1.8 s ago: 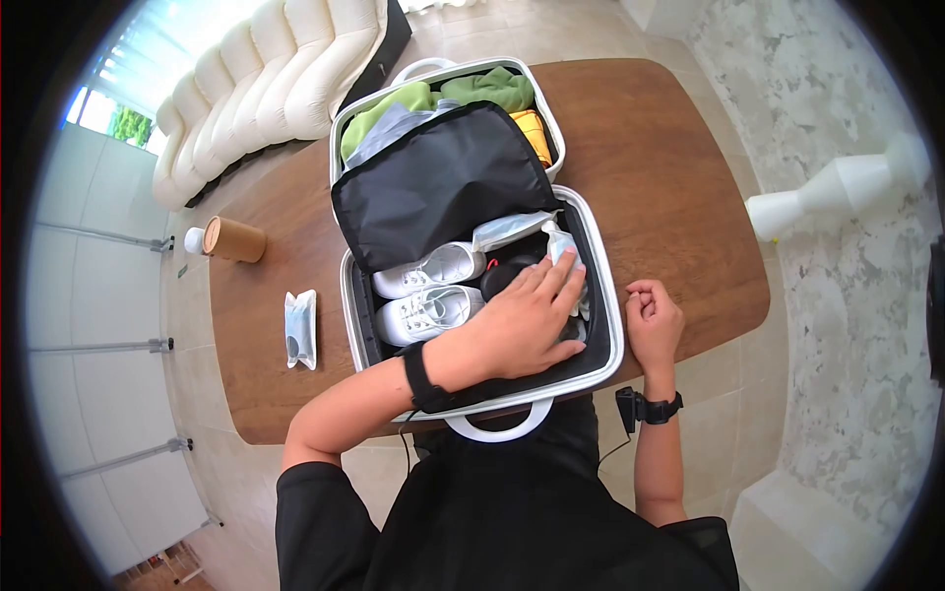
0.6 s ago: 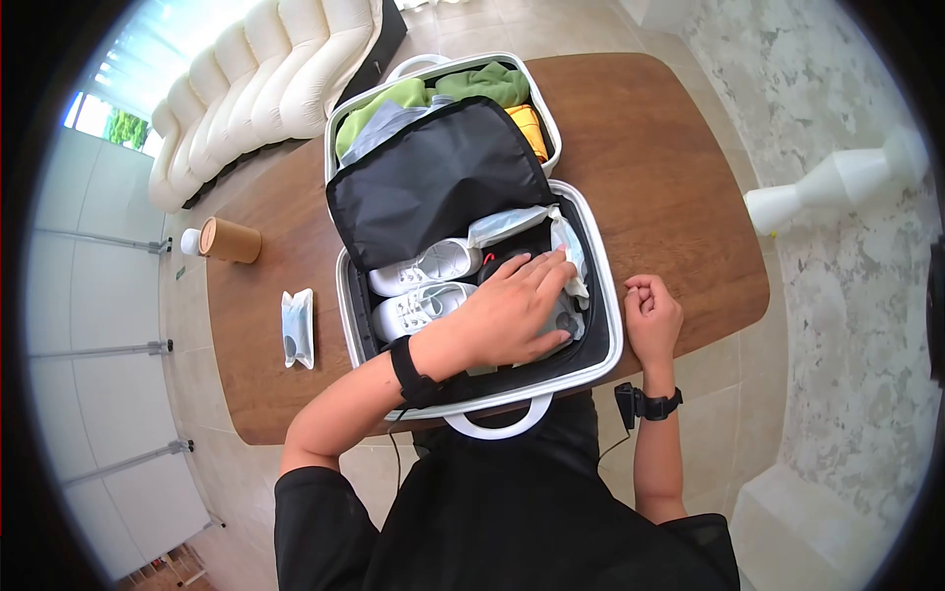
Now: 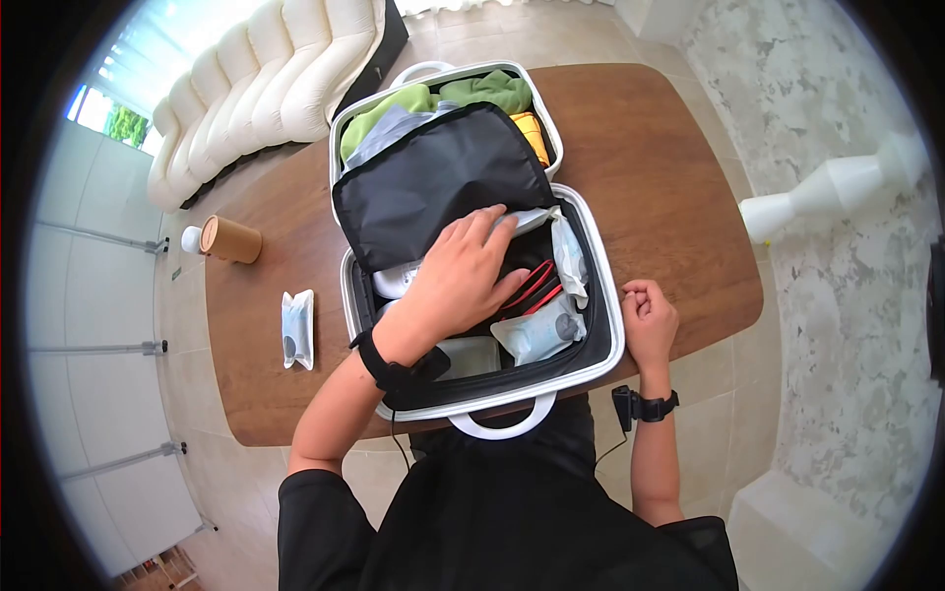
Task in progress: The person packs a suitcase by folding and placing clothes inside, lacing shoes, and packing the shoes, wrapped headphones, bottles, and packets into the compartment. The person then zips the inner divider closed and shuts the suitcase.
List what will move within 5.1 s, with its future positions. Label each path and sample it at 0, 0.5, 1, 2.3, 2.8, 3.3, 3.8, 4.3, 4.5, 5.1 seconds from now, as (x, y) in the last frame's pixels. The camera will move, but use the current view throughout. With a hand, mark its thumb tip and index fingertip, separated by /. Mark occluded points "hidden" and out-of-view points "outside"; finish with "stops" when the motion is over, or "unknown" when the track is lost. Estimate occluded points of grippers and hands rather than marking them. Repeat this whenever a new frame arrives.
light blue wipes packet: (298, 329) (298, 329) (294, 334) (556, 318) (549, 322) (540, 328) (540, 326) (537, 311) stops
left hand: (523, 275)/(517, 220) (528, 297)/(517, 239) (319, 306)/(309, 299) (550, 353)/(570, 309) (528, 356)/(530, 311) (526, 381)/(515, 369) (520, 379)/(512, 371) (520, 385)/(517, 378) (518, 387)/(516, 379) (391, 308)/(373, 279)

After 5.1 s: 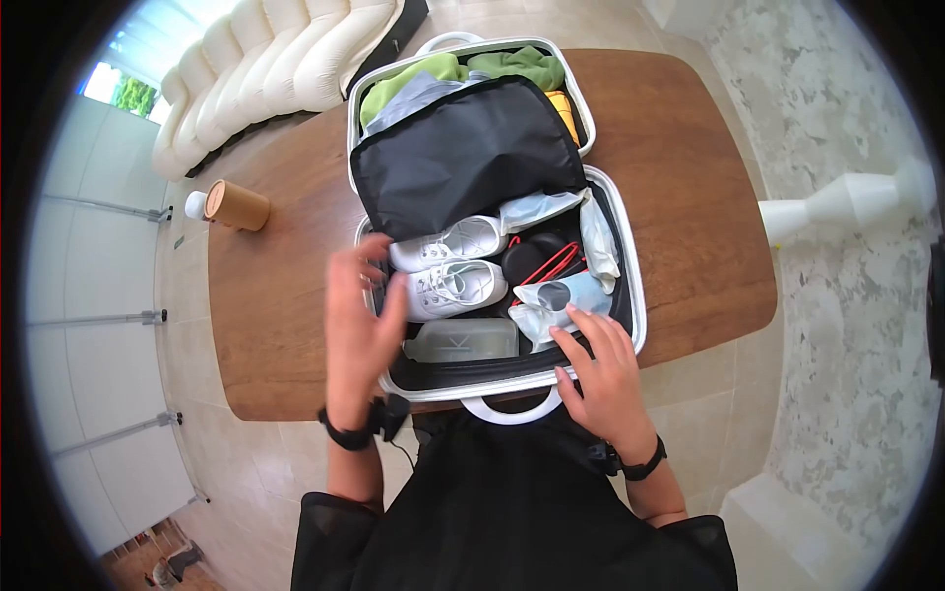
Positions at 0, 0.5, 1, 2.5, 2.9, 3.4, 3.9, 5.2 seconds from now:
black fabric divider flap: (465, 157) (460, 158) (472, 229) (495, 274) stops
left hand: (411, 282)/(393, 250) (400, 231)/(389, 206) (396, 340)/(396, 310) (527, 365)/(559, 333) (379, 266)/(371, 240) (378, 242)/(369, 233) (376, 240)/(365, 238) (390, 330)/(384, 334)
right hand: (564, 370)/(558, 331) (574, 377)/(572, 345) (602, 366)/(599, 345) (594, 307)/(597, 256) stops

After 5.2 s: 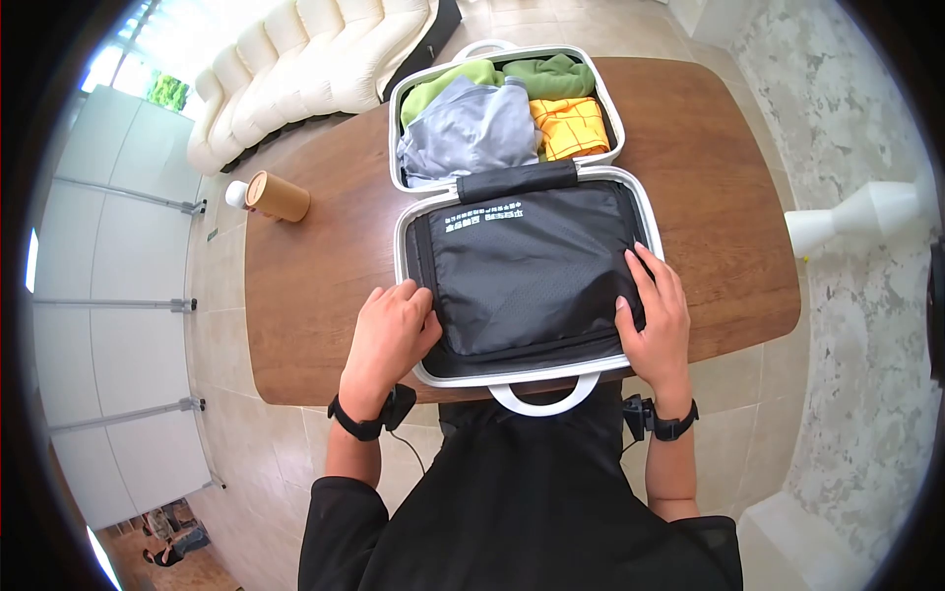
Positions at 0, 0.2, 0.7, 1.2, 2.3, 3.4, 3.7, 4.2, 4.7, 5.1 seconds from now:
left hand: (426, 315)/(419, 318) (436, 339)/(427, 342) (490, 382)/(478, 385) (481, 363)/(478, 353) (475, 349)/(471, 336) (473, 348)/(469, 339) (474, 353)/(470, 344) stops
right hand: (625, 302)/(630, 256) (626, 304)/(630, 260) (521, 391)/(502, 359) (498, 389)/(498, 381) (648, 270)/(662, 282) (616, 184)/(607, 181) (618, 182)/(606, 180) (611, 179)/(599, 174) (606, 183)/(601, 179) (600, 187)/(600, 178)

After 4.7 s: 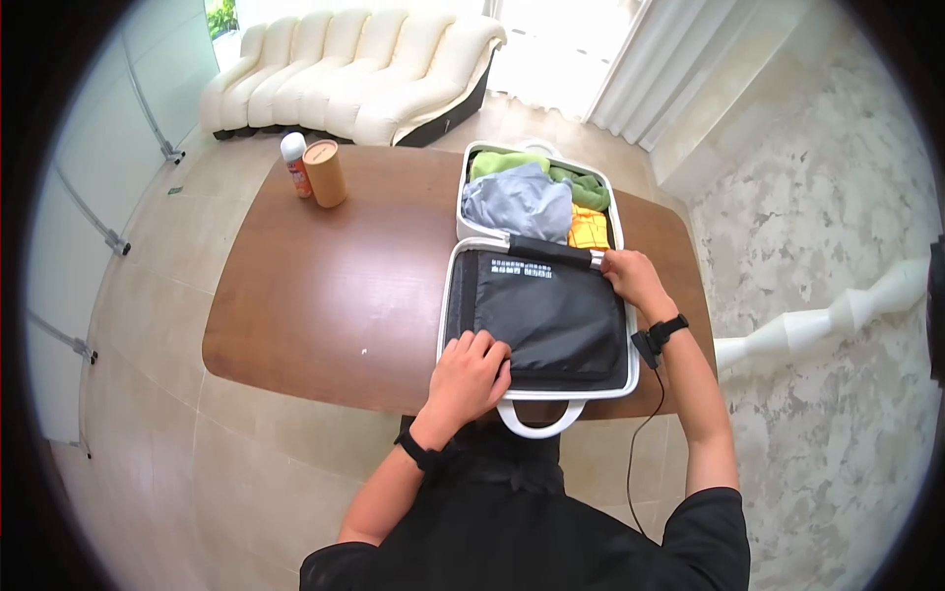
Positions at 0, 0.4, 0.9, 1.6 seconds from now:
left hand: (505, 365)/(503, 357) (505, 365)/(504, 353) (505, 361)/(505, 346) (526, 325)/(518, 280)
right hand: (610, 272)/(608, 268) (605, 274)/(606, 268) (545, 145)/(550, 133) (552, 113)/(559, 114)

